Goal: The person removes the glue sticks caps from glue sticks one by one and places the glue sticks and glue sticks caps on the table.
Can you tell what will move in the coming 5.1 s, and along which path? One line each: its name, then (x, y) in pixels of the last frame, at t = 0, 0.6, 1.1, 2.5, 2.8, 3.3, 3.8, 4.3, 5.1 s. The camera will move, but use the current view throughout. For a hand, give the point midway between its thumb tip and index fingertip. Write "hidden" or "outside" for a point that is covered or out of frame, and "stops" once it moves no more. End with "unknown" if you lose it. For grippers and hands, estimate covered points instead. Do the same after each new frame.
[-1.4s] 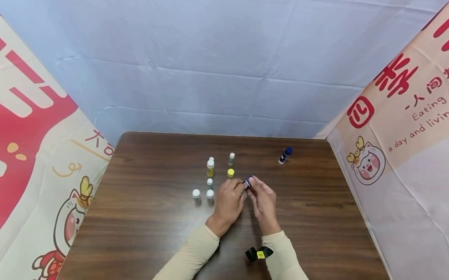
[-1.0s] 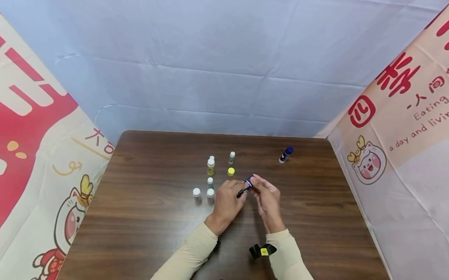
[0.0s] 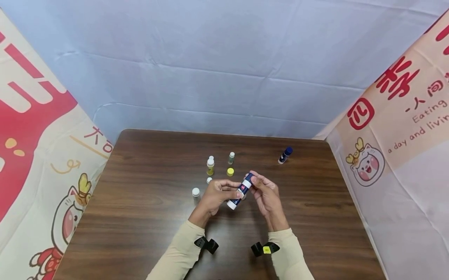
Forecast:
blue and white glue stick: (239, 194) (235, 191) (221, 180) (199, 174) (198, 172) (195, 173) (195, 177) stops
blue glue stick cap: (250, 178) (252, 175) (254, 176) (247, 183) (244, 184) (241, 185) (241, 185) (244, 183) (241, 187)
left hand: (246, 190) (241, 186) (226, 176) (206, 172) (204, 171) (202, 172) (201, 175) stops
right hand: (257, 174) (259, 171) (261, 171) (251, 181) (247, 181) (245, 184) (243, 185) (245, 182) (279, 164)

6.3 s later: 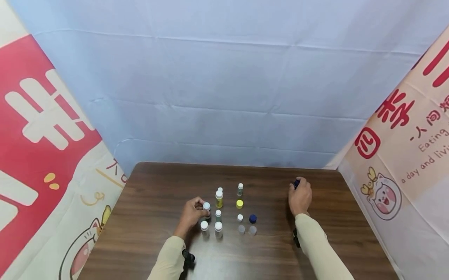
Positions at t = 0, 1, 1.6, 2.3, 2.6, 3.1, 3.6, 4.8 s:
blue and white glue stick: (295, 187) (289, 189) (283, 187) (278, 188) (276, 188) (271, 186) (265, 186) (249, 192)
blue glue stick cap: (297, 183) (297, 183) (294, 182) (290, 184) (288, 185) (282, 183) (275, 182) (257, 185)
left hand: (213, 209) (213, 212) (213, 212) (214, 212) (214, 211) (213, 208) (212, 201) (237, 195)
right hand: (299, 180) (300, 179) (297, 178) (296, 180) (294, 180) (290, 180) (285, 177) (267, 179)

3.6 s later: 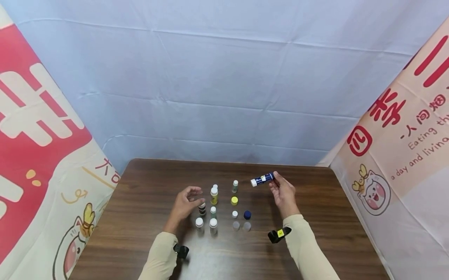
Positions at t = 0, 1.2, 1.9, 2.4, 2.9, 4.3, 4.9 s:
blue and white glue stick: (260, 180) (245, 186) (237, 187) (235, 188) (234, 187) (235, 185) (225, 182)
blue glue stick cap: (270, 177) (253, 179) (244, 181) (241, 183) (240, 183) (244, 175) (249, 175)
left hand: (207, 195) (233, 188) (242, 187) (243, 186) (241, 188) (240, 188) (231, 180)
right hand: (280, 173) (263, 173) (253, 175) (248, 177) (246, 177) (247, 172) (254, 170)

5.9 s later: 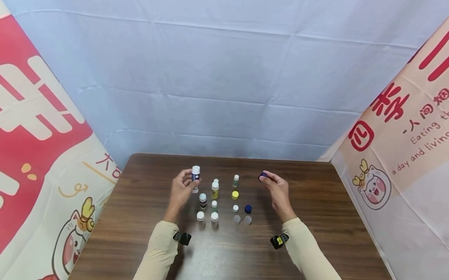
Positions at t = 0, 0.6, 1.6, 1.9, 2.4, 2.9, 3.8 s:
blue and white glue stick: (196, 178) (187, 190) (190, 199) stops
blue glue stick cap: (263, 176) (264, 187) (263, 200) (262, 202) (260, 205) stops
left hand: (202, 176) (194, 188) (196, 198) stops
right hand: (266, 174) (268, 184) (267, 198) (265, 200) (263, 205) (262, 207) (262, 208)

